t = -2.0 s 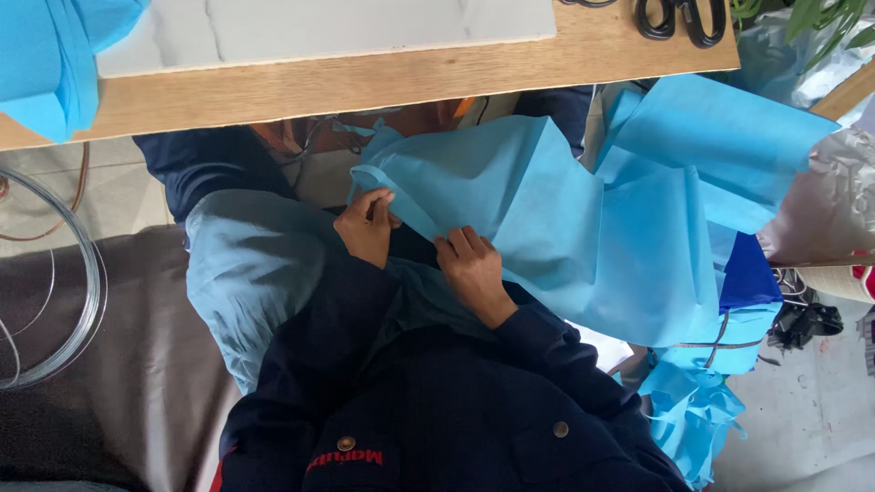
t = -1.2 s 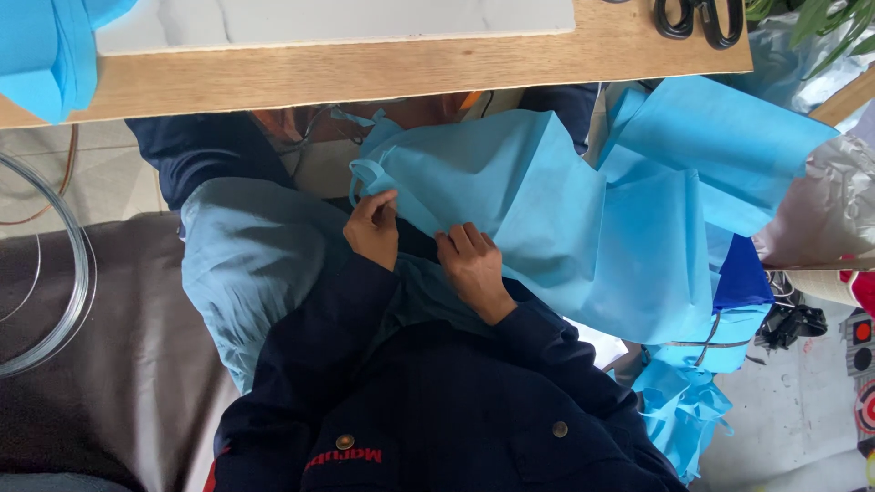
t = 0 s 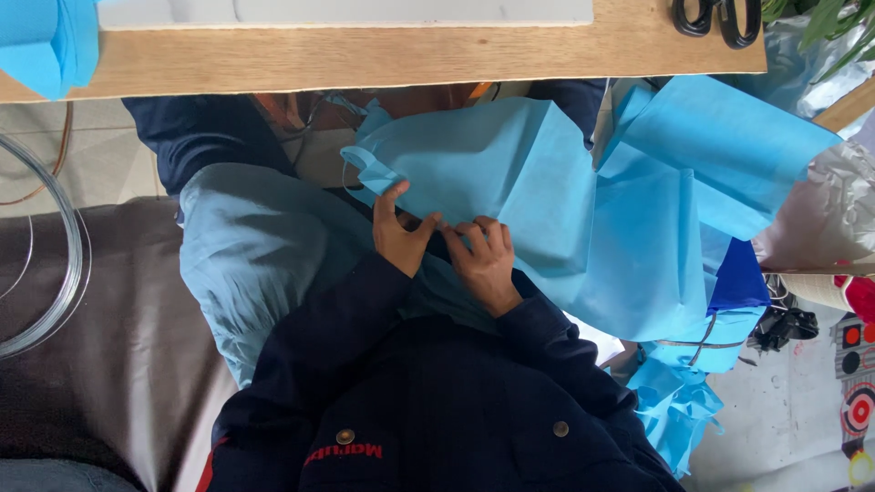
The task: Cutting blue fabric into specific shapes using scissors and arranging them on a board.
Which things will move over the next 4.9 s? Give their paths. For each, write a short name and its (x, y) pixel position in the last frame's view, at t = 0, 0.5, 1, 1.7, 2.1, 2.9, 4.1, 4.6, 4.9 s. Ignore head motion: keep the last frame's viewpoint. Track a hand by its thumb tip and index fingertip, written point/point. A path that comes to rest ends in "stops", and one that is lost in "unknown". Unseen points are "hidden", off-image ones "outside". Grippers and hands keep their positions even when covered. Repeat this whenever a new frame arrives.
black-handled scissors: (714, 14) (714, 14) (714, 14) (714, 14) (714, 14) (800, 126) (548, 269) (543, 268) (537, 269)
large blue fabric sheet: (540, 202) (536, 194) (540, 193) (600, 186) (580, 181) (580, 189) (597, 209) stops
left hand: (435, 208)/(406, 184) (433, 205)/(402, 180) (439, 210)/(428, 203) (539, 178)/(528, 156) (529, 195)/(522, 176) (516, 201)/(508, 182) (529, 215)/(518, 198) stops
right hand: (451, 225)/(445, 229) (459, 222)/(454, 225) (467, 229)/(456, 231) (587, 198)/(582, 206) (718, 124)/(727, 111) (739, 205)/(802, 156) (531, 296)/(520, 268) (520, 298)/(518, 269) (511, 297)/(514, 268)

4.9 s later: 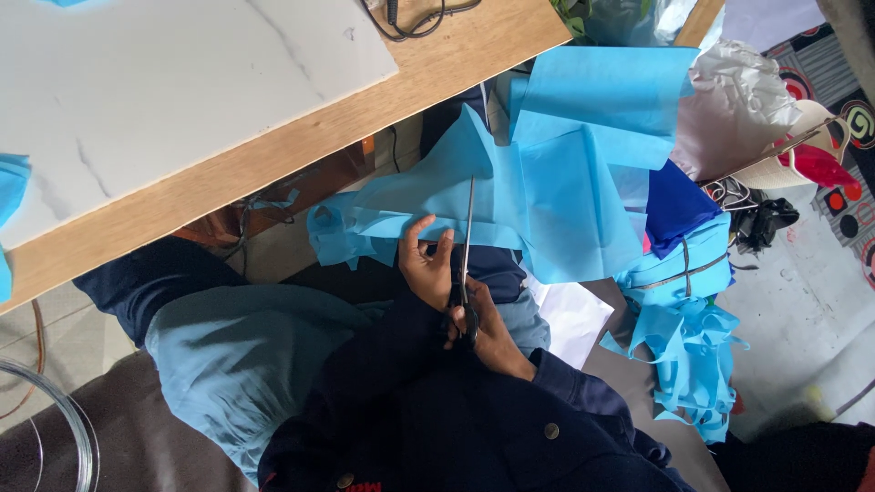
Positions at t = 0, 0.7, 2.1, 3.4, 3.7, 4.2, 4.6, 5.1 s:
black-handled scissors: (463, 273) (480, 301) (471, 266) (467, 276) stops
left hand: (448, 231)/(431, 219) (419, 211)/(401, 194) (407, 216)/(384, 187) (413, 229)/(380, 185) (421, 232)/(386, 184) (421, 235)/(380, 184) (423, 237)/(379, 183) (425, 243)/(379, 185)
right hand: (454, 307)/(454, 279) (502, 331)/(476, 310) (489, 310)/(469, 271) (481, 323)/(469, 277) (478, 323)/(465, 276) stops

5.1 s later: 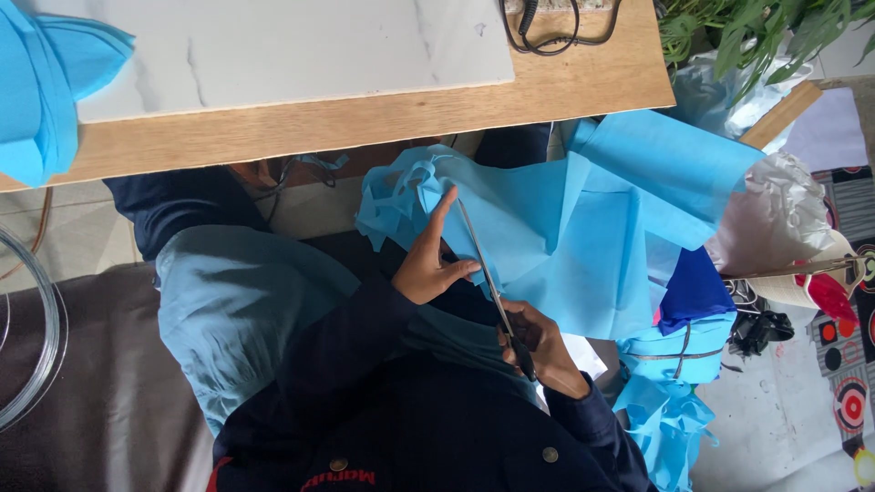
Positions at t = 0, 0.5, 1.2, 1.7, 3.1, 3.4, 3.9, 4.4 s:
black-handled scissors: (499, 303) (501, 309) (634, 105) outside (596, 25) stops
large blue fabric sheet: (547, 243) (547, 243) (531, 239) (528, 239) (527, 249) (520, 250) stops
left hand: (473, 257)/(448, 187) (468, 260)/(438, 182) (454, 254)/(423, 181) (456, 250)/(421, 181) (401, 222)/(384, 199) (382, 221)/(351, 213) (372, 215)/(340, 212) (369, 213)/(338, 212)
right hand: (498, 354)/(495, 307) (501, 359)/(494, 313) (609, 172)/(662, 117) (602, 48)/(616, 51) (444, 275)/(457, 259) (435, 278)/(448, 262) stops

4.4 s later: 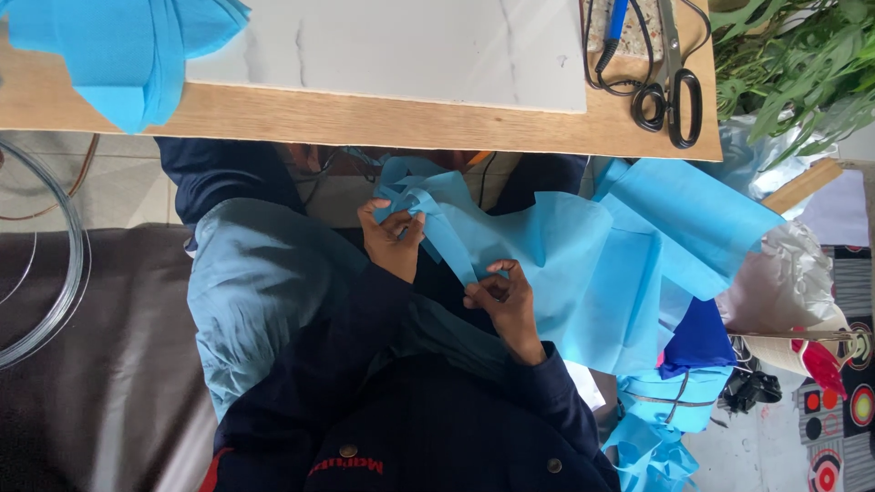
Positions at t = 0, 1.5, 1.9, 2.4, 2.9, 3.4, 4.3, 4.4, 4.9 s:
black-handled scissors: (670, 66) (670, 66) (670, 66) (670, 66) (670, 66) (686, 57) (529, 341) (521, 333) (504, 302)
large blue fabric sheet: (556, 271) (564, 270) (565, 271) (567, 273) (572, 277) (562, 276) (582, 270) stops
left hand: (420, 213)/(391, 207) (439, 232)/(421, 200) (440, 229)/(431, 222) (459, 251)/(436, 211) (470, 254)/(446, 211) (459, 250)/(439, 209) (456, 241)/(436, 197) (460, 247)/(438, 199) (473, 257)/(454, 203)
right hand: (469, 285)/(486, 270) (473, 281)/(491, 267) (474, 282)/(490, 269) (474, 282)/(492, 270) (624, 237)/(648, 220) (669, 106)/(696, 78) (539, 386)/(513, 353) (524, 364)/(501, 338) (507, 344)/(489, 311)

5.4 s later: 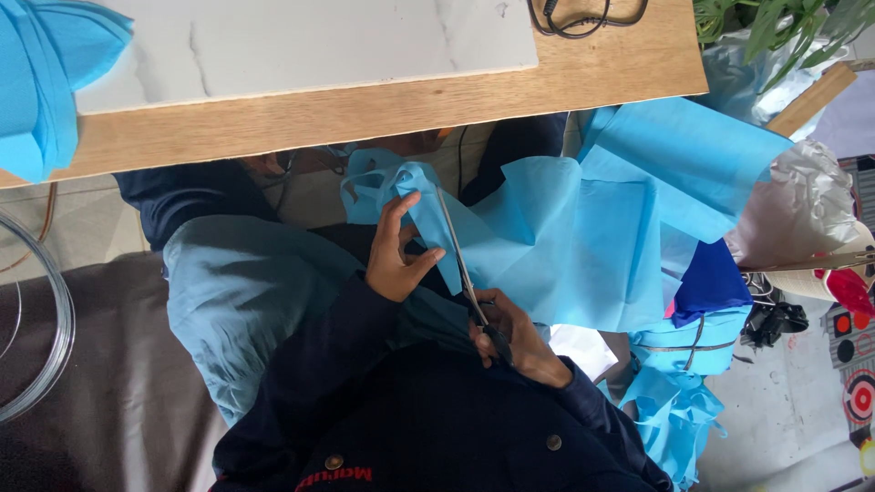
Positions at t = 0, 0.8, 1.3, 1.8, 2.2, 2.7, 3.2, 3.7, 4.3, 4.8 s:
petal-shaped blue fabric piece: hidden hidden (444, 246) (443, 249) (437, 253) (427, 260) (419, 263) (429, 276) stops
left hand: (439, 249)/(415, 196) (444, 253)/(415, 197) (451, 260)/(431, 204) (447, 258)/(432, 203) (424, 230)/(424, 207) (408, 222)/(406, 213) (398, 222)/(395, 207) (414, 240)/(409, 215) stops
right hand: (474, 340)/(463, 301) (470, 343)/(466, 302) (473, 340)/(469, 299) (468, 340)/(470, 297) (464, 338)/(467, 299) (457, 345)/(454, 302) (470, 356)/(460, 307) (461, 350)/(450, 298) (457, 349)/(452, 299) (464, 356)/(456, 301)

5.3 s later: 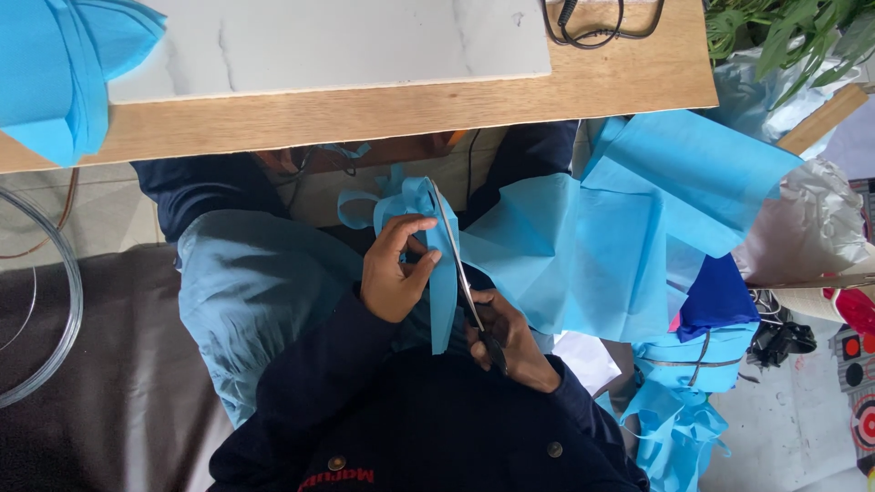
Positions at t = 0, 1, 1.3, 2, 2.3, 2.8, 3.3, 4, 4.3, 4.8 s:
black-handled scissors: (468, 292) (473, 295) (471, 290) (478, 290) (480, 290) (484, 293) (548, 327) outside outside outside
petal-shaped blue fabric piece: (442, 287) (434, 294) (436, 299) (434, 306) (436, 311) (431, 314) (397, 303) (415, 214) (410, 187) (402, 185)
left hand: (433, 247)/(431, 220) (428, 252)/(432, 238) (434, 261)/(442, 246) (436, 267)/(445, 246) (438, 273)/(452, 253) (435, 278)/(449, 258) (405, 266)/(403, 251) (392, 177)/(360, 143) (386, 156)/(378, 154) (369, 146)/(366, 185)
right hand: (469, 351)/(462, 302) (477, 354)/(467, 297) (475, 350)/(465, 293) (485, 354)/(477, 296) (486, 352)/(476, 292) (491, 359)/(477, 297) (560, 371)/(537, 335) (645, 64)/(679, 18) (638, 55)/(655, 12) (410, 203)/(428, 145)

